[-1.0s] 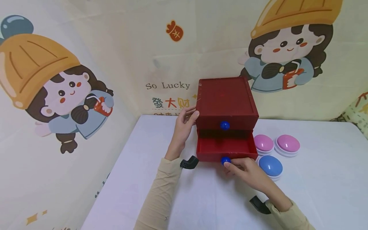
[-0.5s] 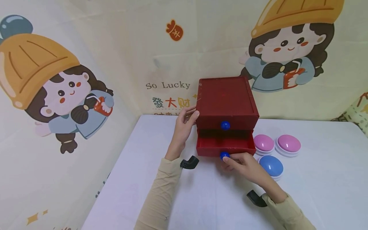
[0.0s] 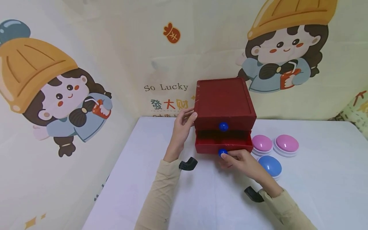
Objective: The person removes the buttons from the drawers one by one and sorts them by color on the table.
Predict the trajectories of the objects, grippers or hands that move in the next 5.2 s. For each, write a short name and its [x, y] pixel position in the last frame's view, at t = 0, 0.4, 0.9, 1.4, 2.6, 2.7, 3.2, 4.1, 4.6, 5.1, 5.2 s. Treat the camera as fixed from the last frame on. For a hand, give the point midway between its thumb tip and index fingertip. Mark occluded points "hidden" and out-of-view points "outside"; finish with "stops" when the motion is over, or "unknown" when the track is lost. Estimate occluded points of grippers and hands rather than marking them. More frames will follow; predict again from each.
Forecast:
red drawer with blue knob: [223, 145] [223, 143] [223, 141] [223, 138] stops
right hand: [222, 161] [221, 156] [221, 152] [220, 148] [221, 145] [221, 146] [225, 150] [221, 151] [219, 151] [219, 153] [219, 154]

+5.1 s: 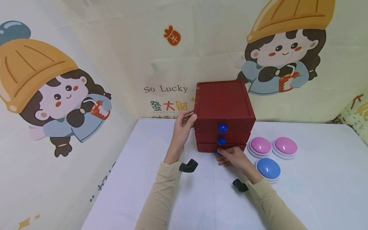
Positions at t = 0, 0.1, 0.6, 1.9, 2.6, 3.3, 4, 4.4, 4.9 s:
red drawer with blue knob: [221, 148] [222, 149] [222, 151] [222, 158] [222, 160] [223, 163] stops
right hand: [218, 156] [218, 157] [219, 161] [219, 170] [220, 175] [220, 180] [220, 182] stops

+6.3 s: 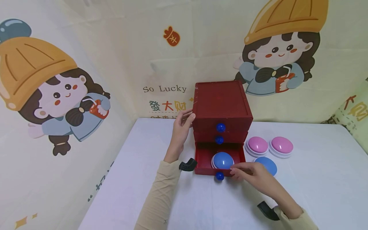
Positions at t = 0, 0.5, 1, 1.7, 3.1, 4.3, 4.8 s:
right hand: [233, 172] [233, 166] [229, 162] [222, 159] stops

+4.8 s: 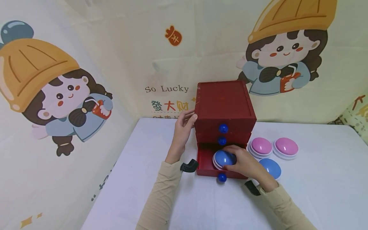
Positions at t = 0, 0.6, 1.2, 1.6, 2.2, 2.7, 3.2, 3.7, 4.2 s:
blue button with white base: [224, 159] [228, 158] [233, 158] [238, 157] [248, 156] [259, 155] [270, 156] [280, 157] [287, 160]
right hand: [224, 160] [227, 160] [232, 159] [238, 158] [248, 156] [260, 156] [271, 156] [281, 157] [289, 161]

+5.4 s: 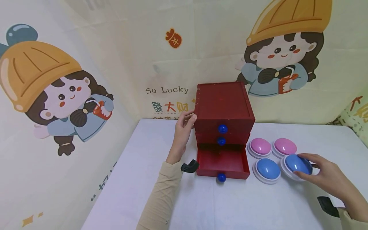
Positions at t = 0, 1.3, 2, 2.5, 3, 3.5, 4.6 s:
right hand: [298, 167] [297, 170] [297, 168] [298, 163] [291, 164] [283, 165] [263, 172]

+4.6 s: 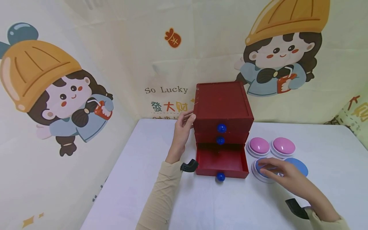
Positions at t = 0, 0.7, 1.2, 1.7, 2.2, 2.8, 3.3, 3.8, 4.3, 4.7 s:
right hand: [261, 170] [250, 174] [245, 178] [237, 184] [229, 185] [224, 186] [220, 185] [219, 184] [219, 183] [220, 181]

